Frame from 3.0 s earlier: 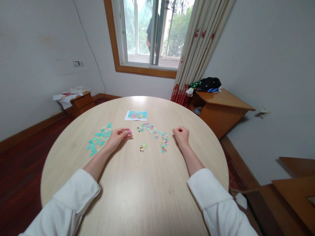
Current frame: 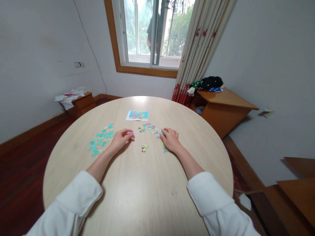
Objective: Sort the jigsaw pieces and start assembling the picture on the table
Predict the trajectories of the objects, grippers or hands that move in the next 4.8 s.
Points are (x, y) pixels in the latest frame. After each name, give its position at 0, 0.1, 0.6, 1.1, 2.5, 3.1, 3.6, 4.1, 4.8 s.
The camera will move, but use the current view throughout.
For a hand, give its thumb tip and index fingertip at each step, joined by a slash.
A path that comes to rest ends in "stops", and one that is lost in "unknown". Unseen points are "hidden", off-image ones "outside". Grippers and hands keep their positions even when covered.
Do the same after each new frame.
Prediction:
right hand: (160, 134)/(160, 132) (161, 134)/(161, 132) (163, 134)/(160, 133) (164, 134)/(160, 131) (170, 127)/(166, 129) (168, 128)/(169, 128) (168, 128)/(168, 128) (169, 127)/(167, 125) (169, 123)/(169, 125)

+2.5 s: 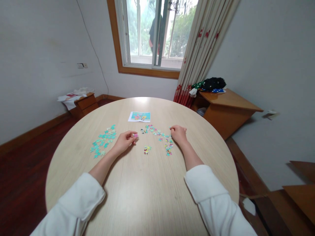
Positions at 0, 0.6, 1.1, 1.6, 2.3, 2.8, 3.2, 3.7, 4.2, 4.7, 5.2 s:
right hand: (173, 129)/(169, 130) (171, 129)/(172, 129) (171, 130)/(171, 130) (172, 128)/(170, 126) (172, 125)/(172, 127) (174, 125)/(172, 124) (174, 125)/(173, 125) (172, 126)/(173, 124) (173, 126)/(173, 124) stops

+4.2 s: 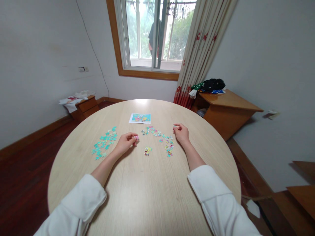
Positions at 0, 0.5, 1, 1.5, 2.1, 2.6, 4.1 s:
multicolored jigsaw piece: (175, 127) (174, 128) (174, 130) (173, 130) (173, 129) (168, 127) (151, 140)
right hand: (173, 127)/(173, 126) (173, 125)/(174, 127) (173, 125)/(173, 128) (173, 125)/(172, 128) (174, 127)/(172, 126) (169, 125)/(166, 124) (150, 138)/(147, 139)

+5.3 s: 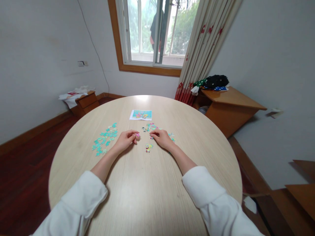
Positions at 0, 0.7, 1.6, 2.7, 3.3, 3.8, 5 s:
multicolored jigsaw piece: (152, 138) (152, 138) (151, 138) (152, 137) (154, 134) (157, 130) (169, 124)
right hand: (151, 135)/(148, 135) (151, 135)/(148, 136) (151, 135)/(148, 135) (152, 135)/(149, 136) (155, 132)/(151, 131) (159, 129)/(154, 128) (170, 122)/(170, 121)

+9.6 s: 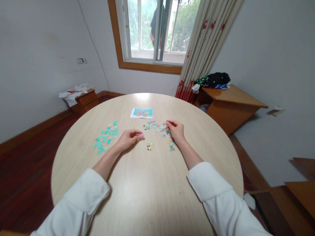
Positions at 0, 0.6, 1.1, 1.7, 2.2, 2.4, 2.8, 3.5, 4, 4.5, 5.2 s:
pink jigsaw piece: (142, 135) (143, 135) (143, 137) (144, 138) (144, 139) (144, 139) (145, 141) (145, 143) stops
left hand: (142, 137)/(143, 135) (143, 136)/(143, 135) (143, 138)/(143, 137) (143, 139)/(143, 138) (143, 141)/(143, 140) (143, 141)/(143, 140) (144, 142)/(144, 142) (144, 145)/(145, 145) stops

